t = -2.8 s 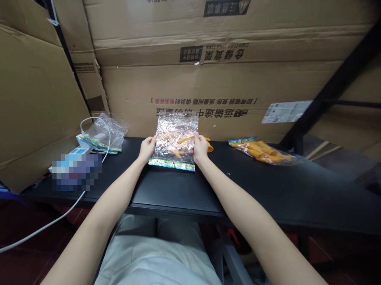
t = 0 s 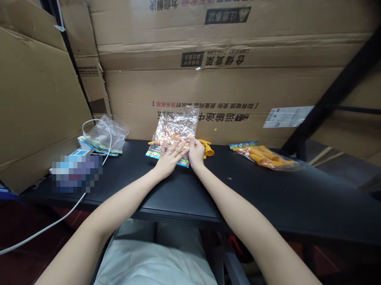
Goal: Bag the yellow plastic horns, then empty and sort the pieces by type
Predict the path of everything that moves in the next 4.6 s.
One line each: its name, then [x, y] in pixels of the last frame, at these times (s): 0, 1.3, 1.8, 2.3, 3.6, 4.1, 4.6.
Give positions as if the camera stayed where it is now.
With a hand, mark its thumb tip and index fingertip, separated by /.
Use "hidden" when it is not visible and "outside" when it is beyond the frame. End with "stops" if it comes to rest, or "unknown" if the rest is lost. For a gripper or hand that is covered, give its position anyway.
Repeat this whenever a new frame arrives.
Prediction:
clear plastic bag with colorful header: [174, 138] [110, 132] [106, 132] stops
bunch of yellow plastic horns: [266, 158] [266, 158] [266, 158] [266, 158] [266, 156] [258, 155] [253, 155]
left hand: [172, 158]/[188, 148] [123, 146]/[125, 144] [127, 151]/[122, 145] [126, 149]/[124, 145] [139, 146]/[137, 137] [164, 151]/[163, 140] [159, 154]/[161, 142]
right hand: [192, 136]/[186, 142] [182, 140]/[180, 143] [181, 141]/[179, 143] [180, 141]/[178, 143] [248, 155]/[257, 147] [254, 162]/[249, 150] unknown

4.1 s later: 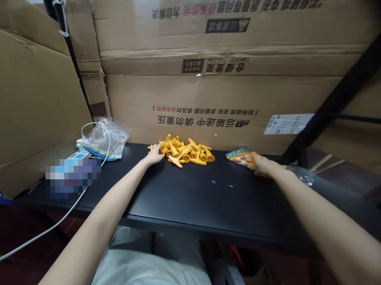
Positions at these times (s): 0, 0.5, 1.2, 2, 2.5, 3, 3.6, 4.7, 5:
clear plastic bag with colorful header: [268, 165] [264, 165] [258, 165] [259, 167] [252, 170] [263, 181] [193, 140] [185, 135] [186, 133]
bunch of yellow plastic horns: [259, 162] [254, 163] [247, 163] [252, 166] [240, 166] [250, 177] [194, 140] [184, 141] [180, 152]
left hand: [164, 156]/[163, 145] [159, 159]/[161, 146] [158, 159]/[160, 146] [158, 159]/[160, 146] [212, 154]/[214, 157] [233, 162]/[237, 158] [194, 138]/[191, 129] [170, 124]/[167, 117] [171, 114]/[170, 114]

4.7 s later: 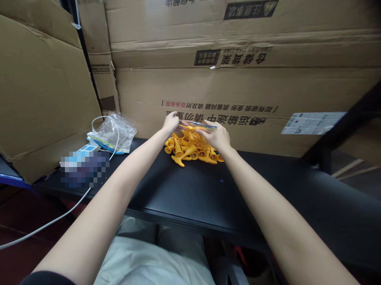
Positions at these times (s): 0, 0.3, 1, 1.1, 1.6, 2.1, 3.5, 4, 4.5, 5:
clear plastic bag with colorful header: [195, 131] [197, 129] [190, 111] [189, 108] [175, 124] [173, 137] [174, 151] [172, 155] [177, 145] [184, 132]
bunch of yellow plastic horns: [194, 138] [191, 148] stops
left hand: [179, 119]/[176, 112] [180, 109]/[179, 109] [164, 88]/[177, 96] [165, 85]/[173, 91] [161, 125]/[161, 125] [157, 132]/[159, 139] [158, 135]/[158, 143] [157, 135]/[156, 140] [154, 133]/[159, 142] [170, 151]/[167, 153]
right hand: [197, 130]/[203, 122] [202, 118]/[202, 119] [202, 94]/[199, 90] [202, 94]/[201, 84] [197, 138]/[187, 127] [197, 139]/[193, 130] [190, 140]/[195, 143] [185, 144]/[190, 145] [198, 137]/[202, 141] [198, 138]/[202, 141]

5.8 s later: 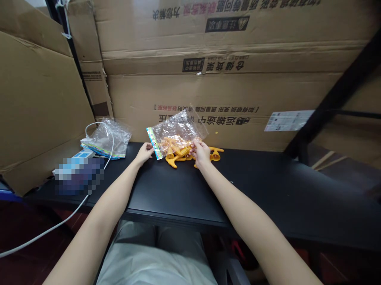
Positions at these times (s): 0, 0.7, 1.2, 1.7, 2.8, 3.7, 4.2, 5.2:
clear plastic bag with colorful header: [177, 134] [168, 137] [115, 134] hidden [106, 138] stops
left hand: [154, 149]/[154, 147] [157, 150]/[167, 144] [122, 145]/[122, 141] unknown
right hand: [192, 140]/[195, 144] [198, 136]/[197, 143] [194, 138]/[193, 143] [193, 139]/[192, 143] [191, 140]/[191, 144] [183, 145]/[183, 148] [181, 146]/[180, 150] [177, 143]/[175, 151]

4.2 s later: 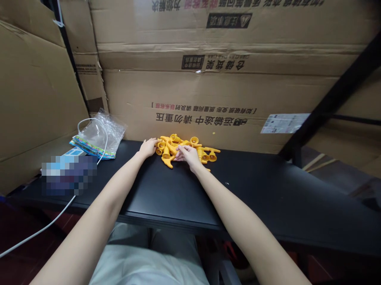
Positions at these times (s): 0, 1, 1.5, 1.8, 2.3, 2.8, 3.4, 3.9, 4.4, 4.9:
yellow T-shaped handle piece: [158, 143] [158, 147] [159, 147] [159, 146] [153, 146] stops
yellow bell-shaped horn piece: hidden [170, 149] [170, 148] [171, 148] [170, 147] [170, 147] [171, 147] [172, 147] [174, 148] [193, 140]
right hand: [178, 146]/[177, 150] [174, 143]/[171, 150] [170, 148]/[172, 149] [173, 145]/[173, 149] [173, 145]/[174, 149] [172, 149]/[173, 145] [173, 148]/[174, 142] [174, 148]/[175, 140] [178, 152]/[172, 144] [191, 142]/[193, 138]

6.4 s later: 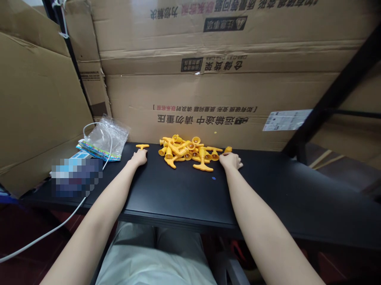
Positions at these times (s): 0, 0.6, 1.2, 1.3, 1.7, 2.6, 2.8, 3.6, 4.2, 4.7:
yellow T-shaped handle piece: [142, 147] [131, 143] stops
yellow bell-shaped horn piece: [229, 150] [228, 150] [228, 149] [228, 149] [230, 150] [218, 145] stops
yellow plastic horn with T-handle: [214, 154] [214, 154] [214, 154] [214, 154] [214, 154] [215, 153] [215, 153] [193, 151] [171, 149] [170, 150]
left hand: [143, 158]/[148, 152] [131, 152]/[135, 147] [132, 153]/[136, 148] [132, 153]/[136, 148] [152, 151]/[160, 146] [162, 152]/[170, 148] [164, 151]/[172, 146] [156, 153]/[164, 149] [163, 151]/[165, 142] [164, 156]/[163, 145]
right hand: [221, 157]/[222, 155] [221, 156]/[221, 155] [222, 156]/[222, 155] [222, 156]/[222, 155] [223, 157]/[225, 153] [220, 153]/[218, 148] [221, 154]/[215, 147] unknown

